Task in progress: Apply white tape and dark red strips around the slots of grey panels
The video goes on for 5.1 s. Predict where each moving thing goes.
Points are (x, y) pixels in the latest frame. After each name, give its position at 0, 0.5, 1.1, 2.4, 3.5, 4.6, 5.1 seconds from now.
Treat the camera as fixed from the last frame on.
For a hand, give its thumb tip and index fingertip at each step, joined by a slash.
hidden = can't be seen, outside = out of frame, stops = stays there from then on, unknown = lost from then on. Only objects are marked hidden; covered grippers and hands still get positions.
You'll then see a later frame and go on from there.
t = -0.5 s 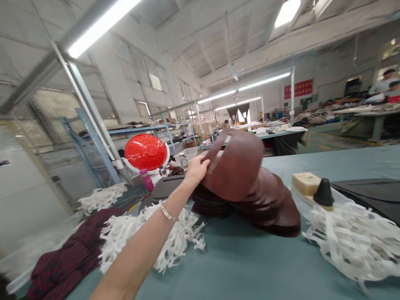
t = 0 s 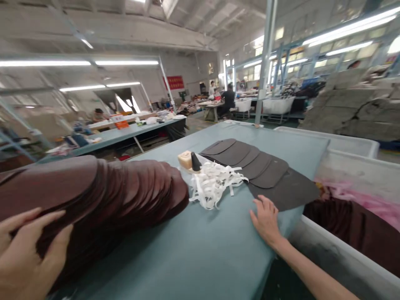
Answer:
grey slotted panel: (286, 190) (277, 224) outside outside outside stops
wide white tape strip: hidden hidden hidden hidden (149, 246) (184, 294) (187, 277)
right hand: (254, 210)/(254, 202) (267, 244)/(258, 237) (224, 249)/(227, 232) (218, 263)/(213, 255) (204, 203)/(199, 197) (208, 266)/(215, 268) unknown

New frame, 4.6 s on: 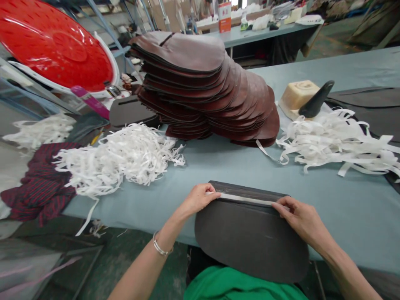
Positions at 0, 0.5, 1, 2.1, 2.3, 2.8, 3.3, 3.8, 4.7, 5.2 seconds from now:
grey slotted panel: (250, 232) (250, 232) (250, 232) (244, 226) (240, 223) (238, 224) (240, 230) (236, 230) stops
wide white tape strip: (246, 200) (249, 192) (252, 189) (244, 188) (242, 186) (241, 191) (235, 191) (232, 193) stops
left hand: (219, 194)/(215, 197) (212, 185)/(212, 189) (214, 184)/(211, 189) (216, 192)/(219, 181) (216, 192)/(216, 181) (215, 191)/(218, 176) unknown

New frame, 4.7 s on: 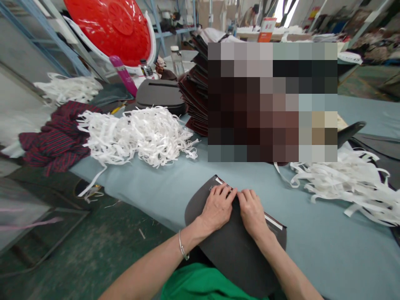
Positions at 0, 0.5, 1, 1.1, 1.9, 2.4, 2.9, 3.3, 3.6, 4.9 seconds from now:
grey slotted panel: (236, 235) (235, 236) (235, 236) (237, 237) (236, 224) stops
narrow white tape strip: hidden hidden hidden hidden hidden (198, 158) (241, 179) (258, 198) (237, 225) (237, 207)
left hand: (231, 202)/(238, 190) (232, 203)/(239, 193) (232, 202)/(237, 192) (232, 203)/(238, 192) (193, 161)/(189, 147) (194, 161)/(195, 153) (214, 168)/(216, 167) (233, 203)/(233, 205) (241, 211)/(244, 207) (208, 191)/(209, 194)
right hand: (242, 199)/(238, 197) (246, 206)/(242, 201) (284, 236)/(280, 230) (278, 230)/(277, 227) (218, 171)/(218, 173) (198, 153)/(200, 158) (244, 178)/(244, 185) (262, 199)/(259, 203) (239, 218)/(242, 220) (264, 222)/(265, 224)

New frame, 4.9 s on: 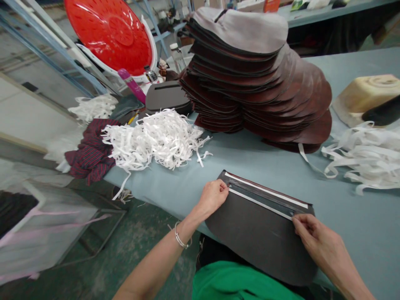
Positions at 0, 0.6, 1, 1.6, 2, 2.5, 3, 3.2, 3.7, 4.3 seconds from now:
grey slotted panel: (259, 227) (259, 227) (259, 227) (259, 227) (259, 227) (259, 227) (259, 227) (259, 227) (254, 218) (249, 215)
wide white tape strip: (265, 189) (265, 189) (265, 189) (265, 189) (265, 189) (265, 189) (265, 189) (265, 189) (265, 183) (258, 185)
narrow white tape strip: (260, 204) (261, 202) (263, 203) (262, 203) (263, 203) (261, 202) (255, 196) (253, 195) (251, 194) (257, 200)
left hand: (225, 189)/(226, 192) (226, 189)/(229, 188) (238, 209)/(242, 194) (238, 209)/(243, 193) (235, 207)/(241, 190) (236, 208)/(242, 193) (233, 197)/(237, 185) (223, 181)/(223, 172) (223, 174)/(221, 165) (224, 186)/(224, 180)
right hand: (294, 221)/(295, 222) (294, 217)/(297, 224) (302, 222)/(302, 227) (302, 223)/(303, 227) (300, 221)/(306, 227) (299, 223)/(301, 227) (271, 210)/(263, 205) (260, 201)/(258, 203) (257, 198)/(256, 193) (235, 185)/(233, 184)

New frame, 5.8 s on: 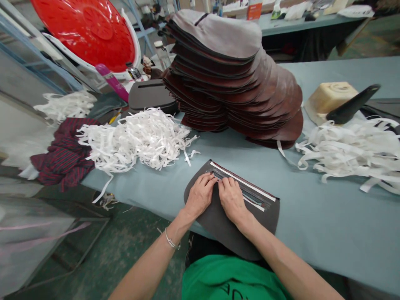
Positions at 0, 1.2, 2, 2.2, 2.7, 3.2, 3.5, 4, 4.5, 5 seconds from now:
grey slotted panel: (233, 209) (232, 210) (241, 194) (239, 196) (230, 184) stops
wide white tape strip: (242, 181) (243, 182) (248, 218) (231, 217) (224, 204) stops
narrow white tape strip: (241, 194) (239, 195) (237, 202) (230, 201) (223, 189) stops
narrow white tape strip: (189, 157) (189, 157) (189, 157) (190, 156) (193, 164) (218, 174) (222, 181) (232, 202) (228, 197) (228, 199)
left hand: (212, 186)/(219, 180) (242, 212)/(241, 196) (225, 190)/(234, 184) (206, 168)/(208, 159) (209, 177)/(213, 176) (193, 161)/(196, 160) (213, 158)/(214, 144) (204, 198)/(205, 204) (195, 190)/(196, 192) (194, 191)/(195, 193)
right hand: (223, 188)/(219, 185) (263, 221)/(257, 212) (234, 229)/(228, 222) (241, 213)/(240, 203) (216, 182)/(212, 173) (238, 182)/(238, 187) (240, 184)/(240, 189) (262, 205)/(259, 206) (255, 203)/(257, 206) (256, 204)/(258, 207)

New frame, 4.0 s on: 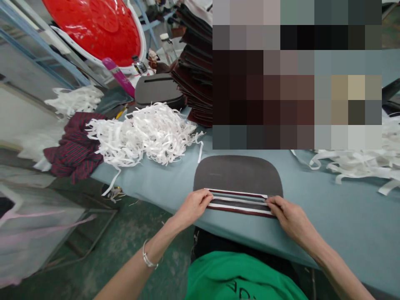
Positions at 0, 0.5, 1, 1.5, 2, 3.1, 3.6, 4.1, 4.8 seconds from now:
narrow white tape strip: (239, 200) (234, 195) (233, 196) (234, 196) (237, 195) (233, 187) (231, 187) (231, 190) (236, 193)
left hand: (211, 195)/(212, 201) (202, 187)/(203, 189) (200, 188)/(201, 190) (200, 188)/(201, 188) (211, 199)/(213, 187) (221, 197)/(222, 182) (214, 188)/(214, 179) stops
right hand: (271, 204)/(268, 205) (263, 202)/(265, 205) (264, 203)/(266, 205) (264, 203)/(266, 205) (267, 202)/(267, 207) (248, 198)/(243, 193) (251, 187)/(251, 191) (228, 183)/(226, 185) (263, 210)/(254, 201)

